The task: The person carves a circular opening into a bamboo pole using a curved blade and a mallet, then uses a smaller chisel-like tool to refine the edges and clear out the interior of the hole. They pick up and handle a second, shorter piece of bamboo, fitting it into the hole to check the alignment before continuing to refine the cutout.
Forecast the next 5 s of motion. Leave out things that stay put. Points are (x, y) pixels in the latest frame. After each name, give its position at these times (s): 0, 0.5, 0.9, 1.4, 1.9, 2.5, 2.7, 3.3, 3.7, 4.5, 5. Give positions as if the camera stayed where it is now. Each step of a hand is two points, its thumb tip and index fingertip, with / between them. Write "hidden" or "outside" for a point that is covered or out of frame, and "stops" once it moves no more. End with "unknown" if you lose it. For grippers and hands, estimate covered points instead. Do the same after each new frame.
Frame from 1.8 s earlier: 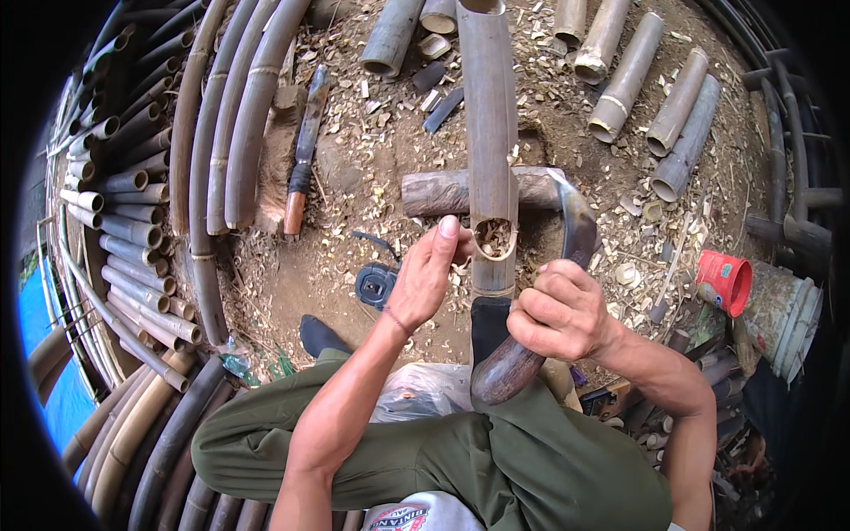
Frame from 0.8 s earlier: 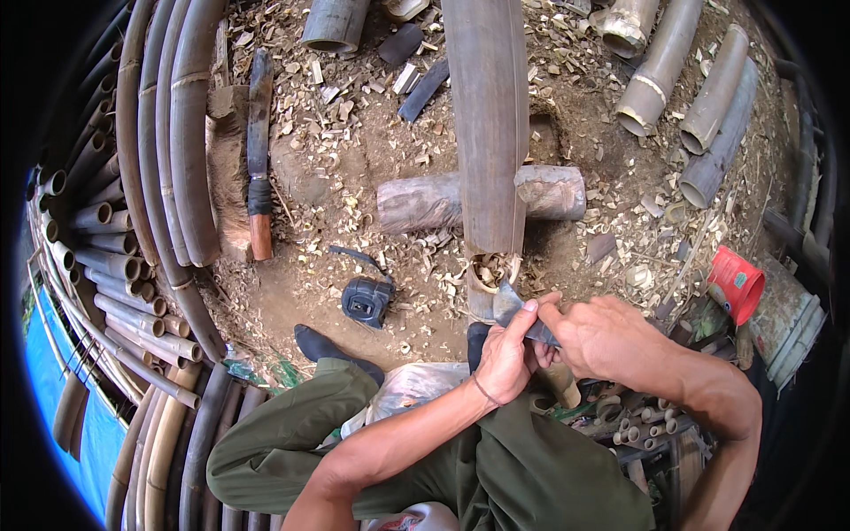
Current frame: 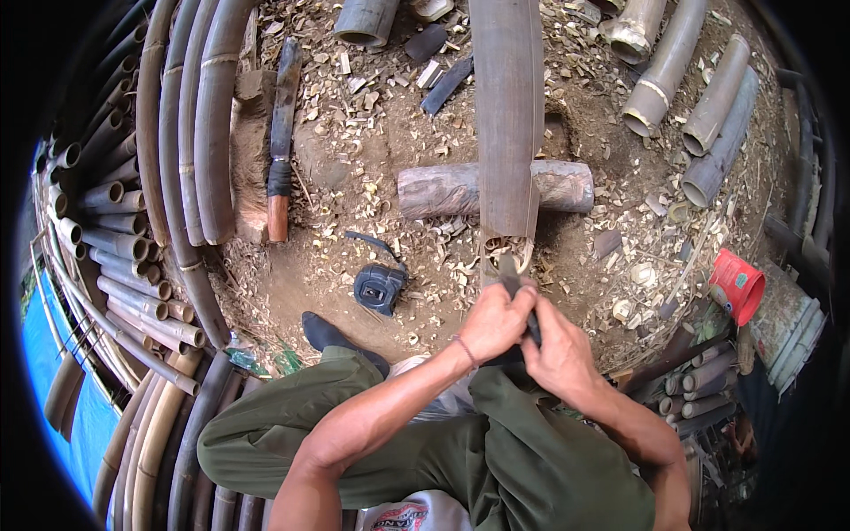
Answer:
curved carving knife with dark handle: (526, 308) (524, 260) (541, 299) (460, 325) (496, 337) (455, 320) (456, 319) (523, 313) (567, 311) (524, 320) (501, 322)
left hand: (528, 284)/(527, 293) (510, 248)/(541, 249) (514, 309)/(531, 302) (406, 350)/(408, 318) (487, 374)/(481, 351) (398, 337)/(415, 309) (405, 345)/(419, 317) (527, 368)/(512, 340) (572, 396)/(562, 340) (518, 296)/(510, 336) (503, 284)/(479, 303)
right hand: (530, 329)/(535, 293) (557, 288)/(555, 274) (541, 295)/(555, 289) (492, 310)/(463, 302) (505, 304)/(497, 310) (485, 305)/(466, 298) (486, 308)/(468, 305) (521, 286)/(516, 301) (555, 338)/(564, 289) (514, 335)/(519, 319) (490, 328)/(502, 300)

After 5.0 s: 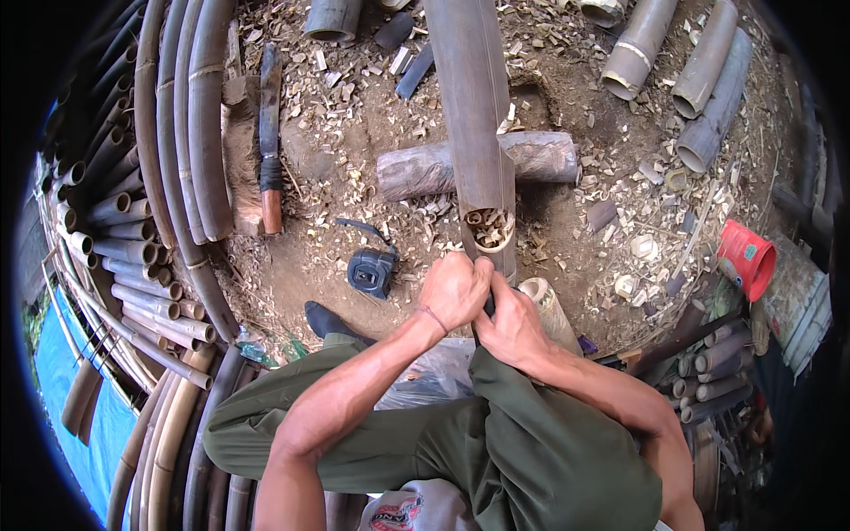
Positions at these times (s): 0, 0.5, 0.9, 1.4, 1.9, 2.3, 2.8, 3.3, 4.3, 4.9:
curved carving knife with dark handle: (486, 300) (509, 216) (532, 240) (624, 229) (627, 289) stops
blue-handled chisel: (417, 69) (417, 69) (417, 69) (349, 84) (274, 110) (290, 263) (376, 295) (413, 278) hidden (400, 306)
green bamboo mallet: (551, 319) (551, 319) (551, 319) (551, 319) (556, 342) (556, 381) (557, 378) outside (455, 453) (583, 507)
left hand: (488, 261)/(467, 283) (488, 218)/(519, 242) (440, 210)/(459, 236) (436, 46)/(433, 27) (288, 94)/(282, 84) (264, 221)/(259, 205) (340, 246)/(337, 229) (392, 233)/(389, 221) (514, 214)/(509, 191) (412, 264)/(406, 260)
right hand: (478, 307)/(489, 277) (538, 244)/(542, 231) (542, 231)/(534, 221) (617, 255)/(634, 226) (546, 346)/(581, 312) (551, 354)/(585, 305) (560, 369)/(566, 322) (643, 479)/(716, 359) (602, 355)/(576, 290) (574, 461)/(730, 436)

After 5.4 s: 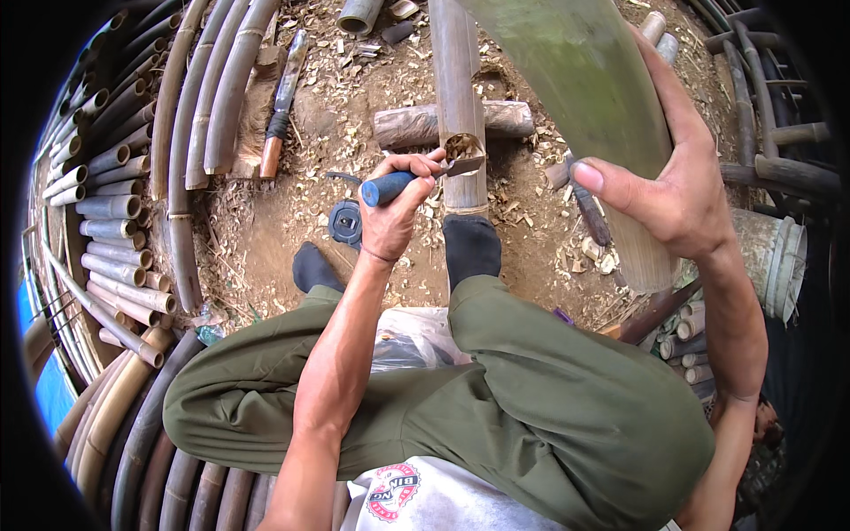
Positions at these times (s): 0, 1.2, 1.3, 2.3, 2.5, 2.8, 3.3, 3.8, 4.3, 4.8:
blue-handled chisel: (414, 177) (493, 123) (493, 118) (477, 126) (501, 153) (481, 160) (484, 95) (528, 123) (500, 119) (418, 122)
green bamboo mallet: (598, 106) (573, 82) (592, 69) (529, 84) (506, 111) (515, 121) (652, 195) (688, 224) (687, 198) (555, 135)
left hand: (427, 183)/(424, 172) (512, 140)/(494, 128) (514, 142)/(496, 126) (505, 141)/(503, 120) (523, 173)/(543, 137) (513, 153)/(512, 144) (505, 115)/(497, 89) (534, 142)/(549, 109) (510, 139)/(516, 107) (451, 141)/(450, 113)
right hand: (584, 165)/(609, 21) (567, 156)/(571, 18) (565, 164)/(578, 25) (565, 192)/(586, 47) (572, 215)/(585, 97) (567, 231)/(592, 115) (632, 263)/(651, 197) (668, 261)/(674, 216) (615, 244)/(684, 158) (568, 228)/(584, 124)

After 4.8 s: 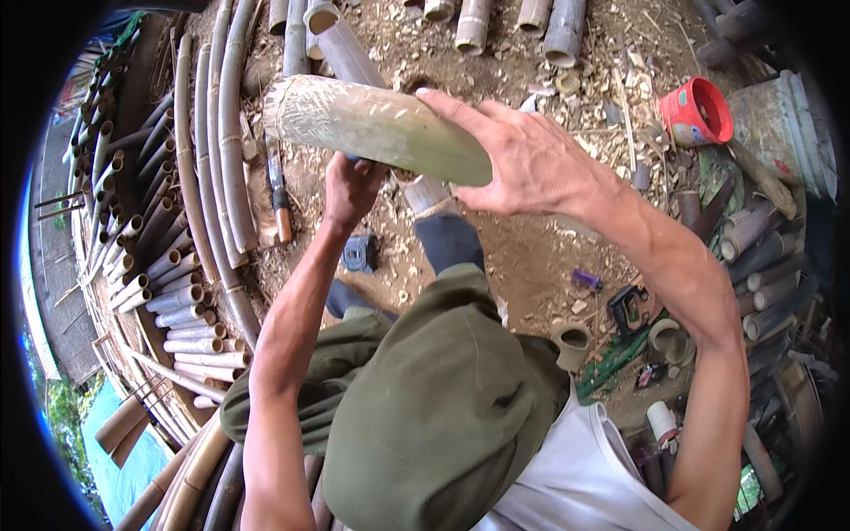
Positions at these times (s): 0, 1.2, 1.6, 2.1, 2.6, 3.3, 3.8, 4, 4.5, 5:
blue-handled chisel: (355, 159) (411, 118) (417, 121) (412, 118) (348, 172) (386, 167) (414, 163) (357, 122) (339, 144) (336, 156)
green bamboo mallet: (392, 130) (541, 105) (550, 115) (469, 96) (339, 116) (298, 76) (446, 116) (500, 183) (536, 212) (538, 205)
thick grey-brown bamboo pole: (231, 126) (231, 126) (231, 126) (231, 126) (231, 126) (231, 126) (231, 126) (231, 126) (231, 126) (203, 131)
left hand: (387, 160)/(378, 139) (437, 133)/(421, 97) (436, 132)/(425, 101) (427, 136)/(416, 113) (375, 173)/(362, 148) (391, 132)/(383, 121) (425, 180)/(430, 166) (377, 101)/(360, 104) (337, 123)/(320, 122) (257, 211)/(252, 208)
right hand: (474, 193)/(431, 99) (530, 135)/(539, 45) (541, 138)/(555, 57) (476, 159)/(486, 53) (423, 165)/(364, 69) (378, 143)/(330, 13) (487, 178)/(495, 92) (532, 231)/(552, 170) (561, 273)/(586, 229) (571, 264)/(590, 224)

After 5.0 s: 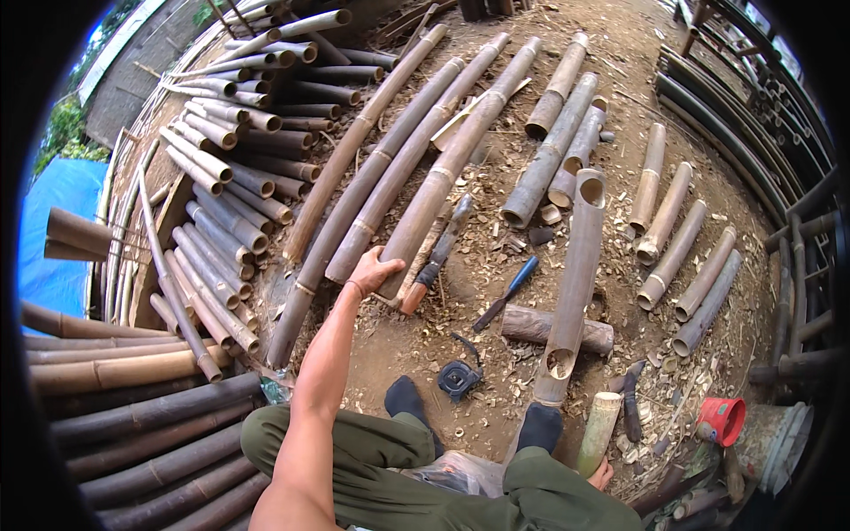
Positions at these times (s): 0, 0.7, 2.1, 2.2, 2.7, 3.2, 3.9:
long dark bamboo pole: (361, 183) (339, 226) (607, 232) (688, 257) (787, 436) outside (670, 433)
thick grey-brown bamboo pole: (449, 166) (451, 189) stops
left hand: (403, 265)/(389, 250) (300, 339)/(279, 325) (635, 325)/(625, 302) (714, 342)/(696, 273) (744, 494)/(813, 377) outside/(782, 472) unknown
right hand: (577, 477)/(606, 458) (586, 466)/(612, 447) (573, 500)/(587, 470) (576, 477)/(592, 447) (577, 370)/(584, 348) (652, 417)/(671, 375) (682, 454)/(710, 415)

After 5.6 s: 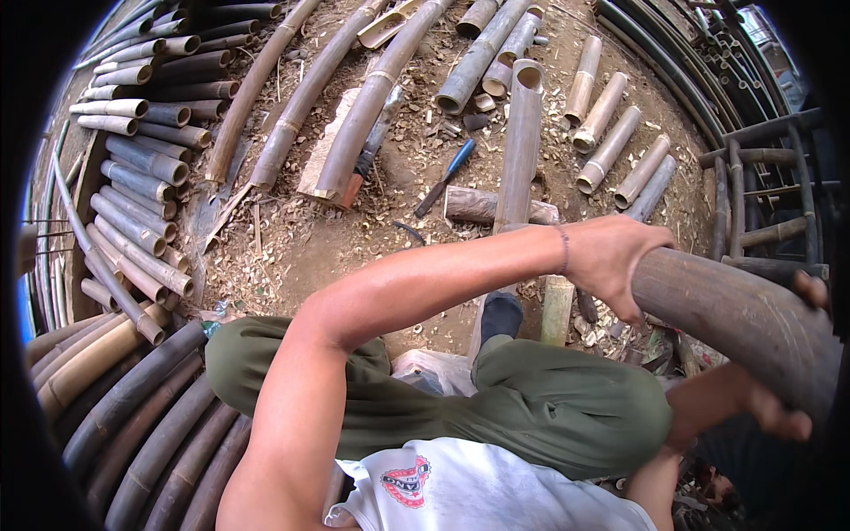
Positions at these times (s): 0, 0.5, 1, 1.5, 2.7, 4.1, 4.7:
curved carving knife with dark handle: (576, 284) (576, 284) (576, 284) (577, 287) (477, 268) (513, 300) (500, 300)
long dark bamboo pole: (704, 305) (648, 340) (562, 109) (335, 75) (421, 89) stops
left hand: (628, 316)/(660, 259) (598, 325)/(624, 271) (571, 188)/(537, 84) (312, 139)/(291, 106) (441, 282)/(454, 256) (491, 334)/(489, 300) (465, 331)/(471, 302)

